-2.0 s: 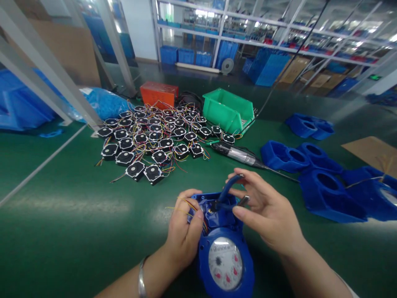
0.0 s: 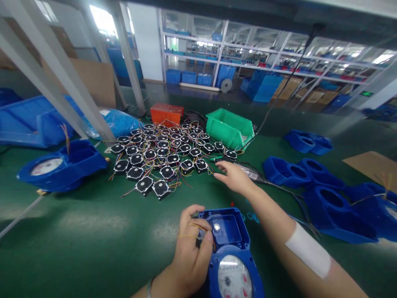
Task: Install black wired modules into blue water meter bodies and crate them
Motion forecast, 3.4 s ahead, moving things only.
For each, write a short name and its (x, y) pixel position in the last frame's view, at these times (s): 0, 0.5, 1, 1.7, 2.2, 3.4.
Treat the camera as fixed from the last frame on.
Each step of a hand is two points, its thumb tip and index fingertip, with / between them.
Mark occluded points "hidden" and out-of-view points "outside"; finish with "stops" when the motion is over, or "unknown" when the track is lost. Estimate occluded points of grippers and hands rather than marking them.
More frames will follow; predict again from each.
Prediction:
blue water meter body: (231, 257) (228, 254) (229, 259) (230, 267) (232, 270) (232, 270)
black wired module: (201, 166) (199, 173) (202, 179) (210, 192) (230, 211) (225, 229)
left hand: (205, 232)/(212, 232) (202, 236)/(209, 236) (200, 226)/(208, 223) (199, 222)/(207, 211) (210, 255)/(224, 244) (204, 245)/(213, 244)
right hand: (216, 174)/(217, 165) (205, 172)/(201, 167) (208, 183)/(202, 174) (212, 198)/(205, 183) (241, 220)/(228, 204) (232, 238)/(222, 232)

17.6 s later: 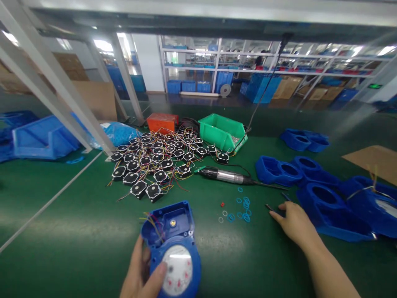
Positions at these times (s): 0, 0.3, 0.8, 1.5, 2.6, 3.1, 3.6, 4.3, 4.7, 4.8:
blue water meter body: (172, 250) (203, 249) (204, 246) (199, 241) (198, 242) (200, 244) stops
blue-handled pliers: (278, 207) (277, 208) (281, 204) (195, 194) (192, 194) (268, 196) (253, 187) (188, 198) stops
left hand: (156, 252)/(140, 233) (192, 247)/(174, 222) (200, 234)/(197, 202) (197, 236)/(193, 204) (196, 236)/(194, 204) (198, 239)/(200, 215) (198, 238)/(194, 233) (198, 237)/(193, 234) stops
right hand: (271, 212)/(280, 206) (268, 208)/(285, 196) (275, 194)/(282, 180) (202, 203)/(206, 180) (205, 206)/(198, 179) (264, 202)/(266, 187) (266, 190)/(267, 164) (203, 211)/(198, 182) stops

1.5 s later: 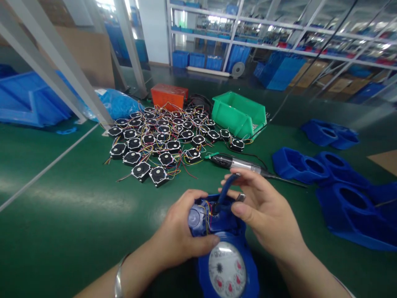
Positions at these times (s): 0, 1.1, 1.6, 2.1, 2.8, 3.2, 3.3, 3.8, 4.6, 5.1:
blue-handled pliers: (227, 193) (226, 193) (294, 195) (309, 191) (225, 199) (226, 201) (226, 201) (299, 198) (321, 226) (321, 226)
left hand: (215, 237)/(209, 198) (214, 238)/(212, 199) (216, 241)/(217, 212) (217, 241)/(211, 232) stops
right hand: (232, 203)/(232, 172) (236, 208)/(225, 171) (286, 200)/(288, 184) (330, 198)/(326, 160) (233, 215)/(227, 175) (230, 215)/(228, 176) (229, 213)/(226, 176) (291, 205)/(293, 188) (236, 141)/(243, 143) (232, 146)/(239, 145)

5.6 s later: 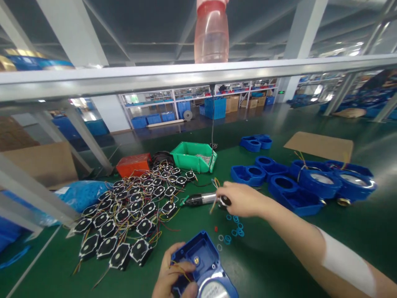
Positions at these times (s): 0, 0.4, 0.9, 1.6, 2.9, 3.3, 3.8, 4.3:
blue water meter body: (203, 269) (205, 283) (206, 290) (207, 294) (212, 297) stops
black wired module: (224, 201) outside outside outside (215, 252) (201, 243) (202, 250) (199, 251)
left hand: (194, 281)/(193, 268) (192, 283)/(192, 270) (191, 283)/(190, 268) (193, 281)/(189, 270) (199, 275)/(197, 261) (170, 279)/(173, 273) outside/(174, 293) outside/(178, 295)
right hand: (231, 205)/(220, 201) outside/(242, 293) (222, 237)/(211, 232) (236, 250)/(231, 242) (217, 273)/(213, 254) (208, 254)/(197, 244) (207, 258)/(195, 256) (205, 257)/(193, 256)

